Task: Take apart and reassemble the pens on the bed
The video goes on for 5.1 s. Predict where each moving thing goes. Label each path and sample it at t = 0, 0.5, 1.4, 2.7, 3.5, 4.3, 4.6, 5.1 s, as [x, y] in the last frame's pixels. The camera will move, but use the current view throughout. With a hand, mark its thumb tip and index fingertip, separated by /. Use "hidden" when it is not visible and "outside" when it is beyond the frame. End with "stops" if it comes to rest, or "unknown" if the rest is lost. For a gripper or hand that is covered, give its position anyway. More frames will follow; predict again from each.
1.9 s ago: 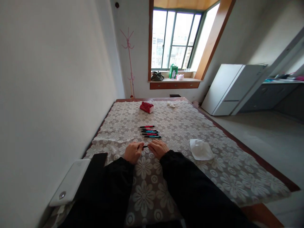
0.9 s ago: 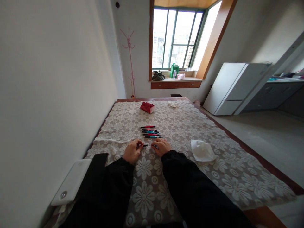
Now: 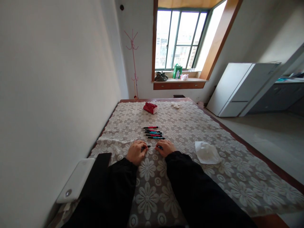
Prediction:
teal pen (barrel): [160, 148] [161, 146] hidden [154, 151] [153, 149] [143, 143] stops
left hand: [147, 149]/[148, 149] [146, 148]/[146, 149] [146, 144]/[146, 146] [151, 152]/[152, 152] [150, 146]/[149, 144] [145, 144]/[147, 141] [145, 145]/[147, 142] [146, 146]/[149, 143]
right hand: [156, 148]/[157, 148] [156, 146]/[159, 143] [156, 150]/[151, 152] [157, 152]/[151, 149] [154, 146]/[152, 146] [161, 145]/[155, 144] [159, 143]/[156, 143] [158, 143]/[156, 142]

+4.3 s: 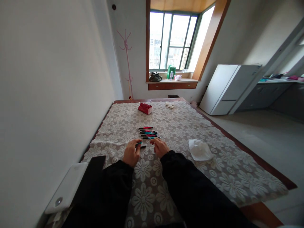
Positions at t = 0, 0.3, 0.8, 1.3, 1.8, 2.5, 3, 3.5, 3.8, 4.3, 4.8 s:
teal pen (barrel): [138, 144] [137, 146] [139, 145] [138, 146] [140, 145] [141, 147] [143, 150] [141, 147] stops
thin pen ink refill: [150, 139] [151, 140] [152, 142] [152, 147] [153, 141] [153, 148] [152, 143] [152, 146] [151, 146] [151, 146] [153, 140]
left hand: [140, 145]/[142, 142] [140, 146]/[142, 142] [141, 146]/[144, 144] [140, 147]/[142, 144] [142, 147]/[144, 144] [142, 149]/[144, 146] [145, 153]/[147, 149] [143, 149]/[144, 146] [143, 149]/[144, 147] [144, 149]/[144, 147] [145, 148]/[146, 147]
right hand: [156, 145]/[150, 144] [154, 143]/[151, 143] [153, 143]/[151, 142] [150, 148]/[153, 150] [154, 142]/[152, 143] [152, 151]/[151, 149] [154, 146]/[151, 146] [154, 148]/[151, 148] [154, 148]/[150, 149] [153, 149]/[150, 149] [154, 139]/[153, 142]

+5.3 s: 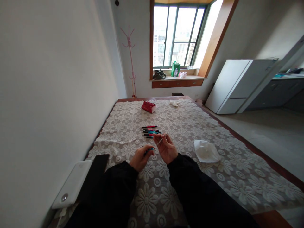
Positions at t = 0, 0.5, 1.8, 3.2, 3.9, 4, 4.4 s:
teal pen (barrel): [149, 151] [149, 149] [141, 146] [145, 148] stops
thin pen ink refill: [159, 142] [154, 145] hidden hidden hidden hidden hidden
left hand: [153, 151]/[155, 150] [151, 150]/[154, 149] [145, 145]/[147, 144] [149, 148]/[151, 146] stops
right hand: [164, 137]/[164, 137] [154, 145]/[155, 147] [152, 151]/[147, 149] [160, 138]/[163, 135] stops

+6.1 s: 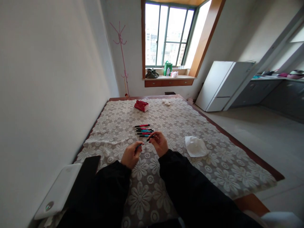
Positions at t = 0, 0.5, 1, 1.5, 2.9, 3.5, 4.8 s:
teal pen (barrel): [137, 148] [140, 147] [140, 147] [140, 149] [144, 148] [144, 146] [149, 144]
black pen grip section: [150, 137] [146, 144] hidden hidden hidden hidden hidden
left hand: [141, 147]/[144, 145] [143, 149]/[143, 146] [144, 149]/[143, 146] [144, 149]/[144, 148] [143, 150]/[140, 159] [145, 150]/[144, 157] [143, 147]/[146, 152]
right hand: [150, 139]/[152, 136] [145, 145]/[148, 145] [145, 143]/[149, 149] [144, 146]/[144, 144] [143, 148]/[141, 149] [143, 147]/[141, 146] [156, 137]/[151, 140]

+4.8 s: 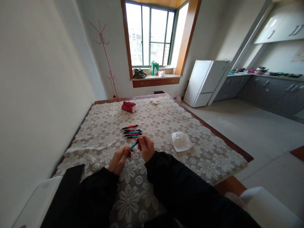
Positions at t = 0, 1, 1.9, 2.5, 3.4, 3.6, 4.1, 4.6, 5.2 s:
teal pen (barrel): [134, 145] [135, 145] [159, 135] [147, 139] stops
white tissue sheet: [181, 141] [181, 141] [155, 140] [137, 145] stops
left hand: [128, 149]/[133, 153] [135, 157]/[134, 148] [130, 150]/[131, 150] [135, 155]/[137, 154] [137, 159]/[140, 151] [138, 161]/[141, 152] stops
right hand: [141, 137]/[136, 141] [135, 138]/[138, 130] [158, 135]/[156, 130] [136, 138]/[135, 145] [136, 146]/[142, 146] stops

